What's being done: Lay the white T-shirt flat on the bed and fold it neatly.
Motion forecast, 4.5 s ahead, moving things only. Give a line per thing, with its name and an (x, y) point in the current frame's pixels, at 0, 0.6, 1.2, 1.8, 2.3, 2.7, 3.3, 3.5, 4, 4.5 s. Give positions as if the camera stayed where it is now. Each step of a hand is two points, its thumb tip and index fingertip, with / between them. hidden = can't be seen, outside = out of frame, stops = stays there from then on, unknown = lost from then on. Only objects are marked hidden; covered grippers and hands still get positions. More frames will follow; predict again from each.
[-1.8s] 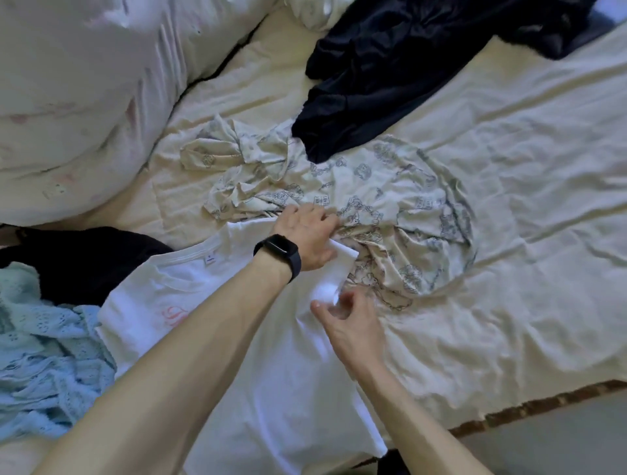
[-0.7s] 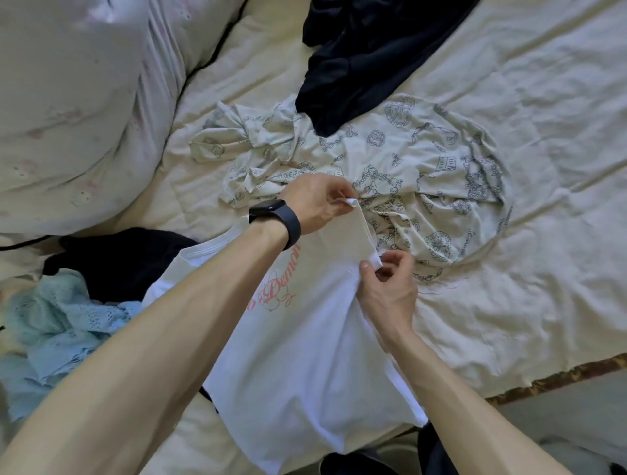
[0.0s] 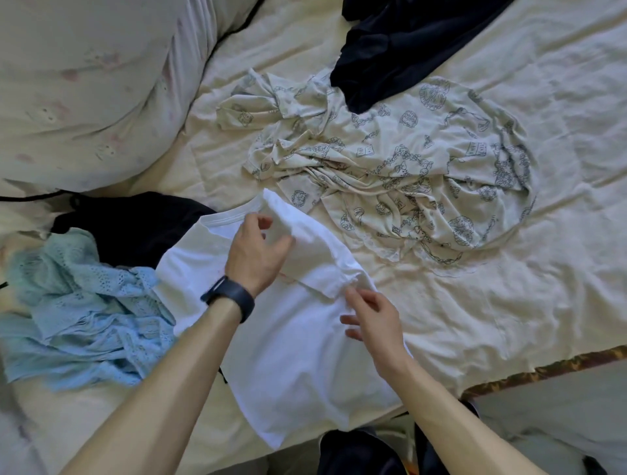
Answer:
white T-shirt with pink lettering: (284, 328) (291, 320) (284, 323) (288, 320) (286, 318) (289, 317) (274, 321) (277, 323) (289, 316) (237, 341)
left hand: (292, 236)/(275, 229) (324, 201)/(324, 211) (315, 222)/(302, 234) (335, 212)/(315, 208) (327, 200)/(311, 190) (327, 214)/(314, 190) (319, 283)/(300, 252) (323, 288)/(301, 256) (179, 309)/(173, 318) (166, 318)/(158, 322)
right hand: (347, 289)/(351, 293) (346, 271)/(351, 274) (340, 270)/(344, 281) (329, 279)/(344, 280) (347, 272)/(358, 273) (338, 274)/(346, 282) (317, 247)/(314, 228) (323, 235)/(313, 201) (189, 285)/(176, 248) (145, 279)/(132, 291)

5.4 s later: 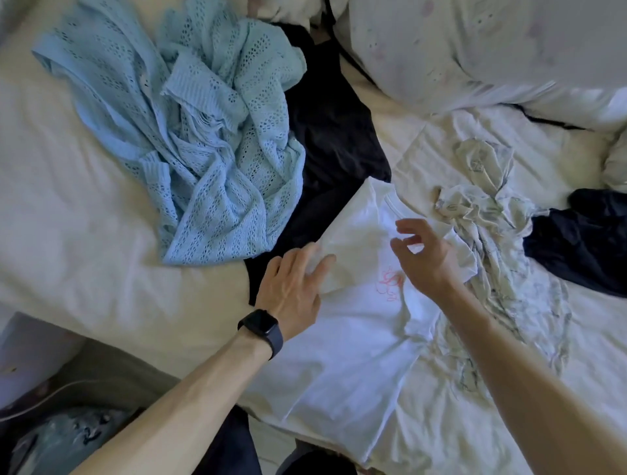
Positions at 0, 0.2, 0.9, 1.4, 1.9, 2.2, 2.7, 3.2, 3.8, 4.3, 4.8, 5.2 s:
white T-shirt with pink lettering: (358, 318) (355, 321) (351, 313) (346, 311) (349, 308) (351, 310) (349, 343) (321, 455) (363, 379) (363, 334) stops
left hand: (307, 295)/(325, 257) (338, 288)/(317, 249) (276, 261)/(285, 248) (305, 255)/(294, 247) (255, 343)/(235, 343) (228, 378)/(219, 383) (209, 393)/(210, 401) outside (300, 302)/(286, 305) (325, 239)/(307, 254) (307, 281)/(292, 280) (267, 325)/(260, 325)
right hand: (394, 241)/(395, 228) (360, 198)/(378, 224) (347, 179)/(355, 184) (348, 231)/(364, 221) (366, 421)/(379, 424) (371, 444)/(362, 460) (368, 466)/(364, 469) outside (463, 412)/(453, 427) (472, 340)/(466, 342) (431, 365)/(439, 368) (399, 415)/(401, 413)

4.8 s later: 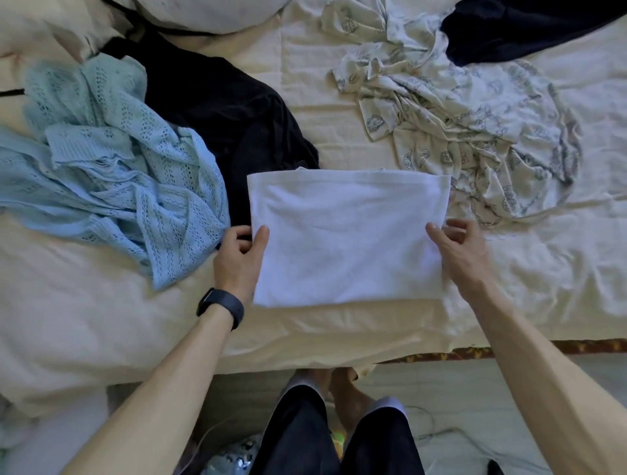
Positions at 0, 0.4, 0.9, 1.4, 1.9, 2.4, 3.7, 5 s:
white T-shirt with pink lettering: (348, 237) (349, 238) (356, 252) (369, 262) (370, 257) (356, 243) (355, 243) (298, 261)
left hand: (264, 227)/(256, 235) (263, 283)/(260, 288) (262, 309)/(257, 316) (403, 224)/(391, 192) (417, 175)/(407, 175) (365, 262)/(362, 226) (428, 277)/(426, 272) (265, 316)/(267, 314)
right hand: (428, 223)/(443, 222) (432, 284)/(437, 283) (458, 285)/(458, 289) (433, 297)/(452, 293) (451, 288)/(446, 296) (384, 239)/(397, 212) (488, 290)/(480, 259) (269, 218)/(272, 217)

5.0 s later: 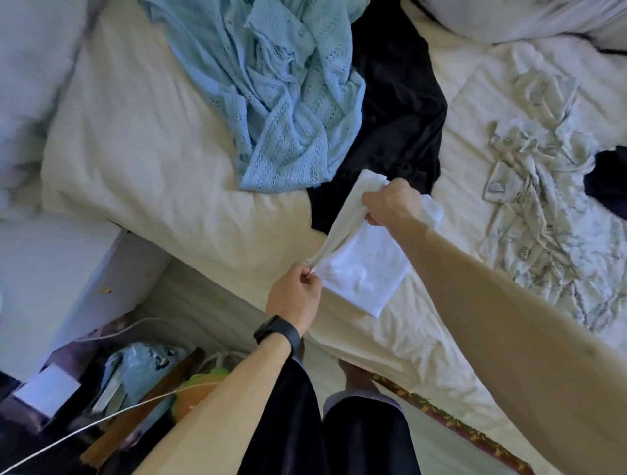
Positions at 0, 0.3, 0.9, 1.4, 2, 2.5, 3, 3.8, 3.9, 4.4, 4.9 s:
white T-shirt with pink lettering: (370, 250) (366, 245) (381, 241) (373, 246) (422, 316) (421, 324) outside hidden hidden hidden outside
left hand: (313, 271)/(312, 271) (310, 271)/(308, 276) (380, 252)/(405, 229) (411, 221)/(420, 195) (436, 261)/(434, 239) (426, 281)/(423, 258) outside unknown
right hand: (374, 200)/(377, 201) (361, 192)/(362, 206) (379, 277)/(400, 257) (368, 292)/(372, 297) (441, 361)/(441, 364) (429, 362)/(437, 368) outside unknown

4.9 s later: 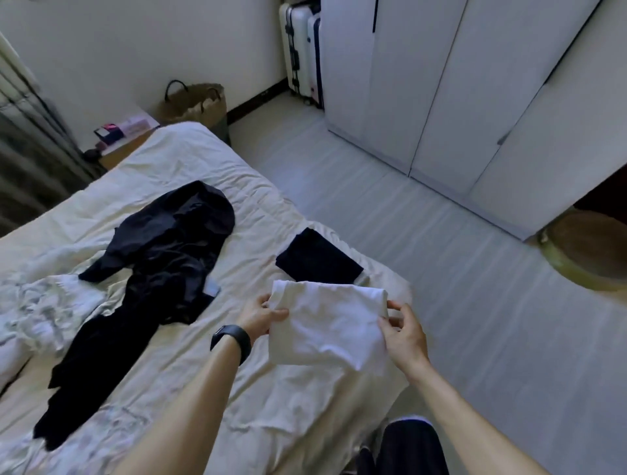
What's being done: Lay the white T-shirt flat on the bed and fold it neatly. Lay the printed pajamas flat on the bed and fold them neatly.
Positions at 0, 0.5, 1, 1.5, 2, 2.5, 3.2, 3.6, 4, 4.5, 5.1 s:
white T-shirt with pink lettering: (327, 323) (324, 264) (322, 260) (322, 263) (316, 261) stops
left hand: (285, 316)/(284, 301) (298, 246)/(301, 238) (304, 235)/(308, 231) (305, 238)/(303, 227) (321, 254)/(324, 239) (262, 289)/(257, 273) outside unknown
right hand: (377, 318)/(381, 306) (355, 279)/(361, 274) (346, 280)/(351, 274) (350, 279)/(357, 275) (320, 279)/(339, 259) (327, 313)/(319, 285) outside outside unknown

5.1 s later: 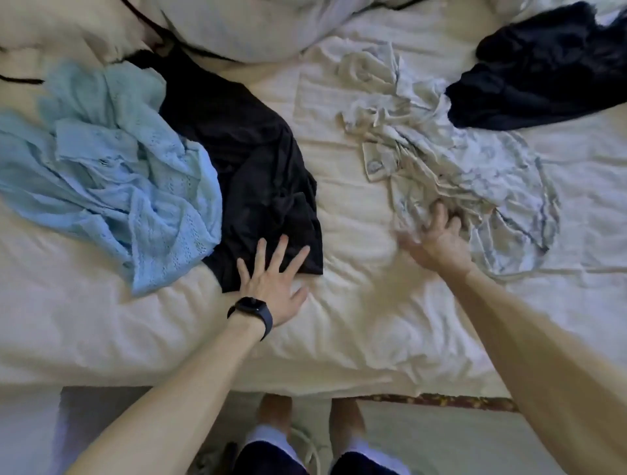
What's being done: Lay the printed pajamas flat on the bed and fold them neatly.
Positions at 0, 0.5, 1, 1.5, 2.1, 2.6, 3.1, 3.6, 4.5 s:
cream printed pajama garment: (456, 166) (492, 158) hidden hidden hidden hidden hidden hidden hidden
right hand: (404, 235)/(434, 208) (507, 278)/(505, 274) unknown

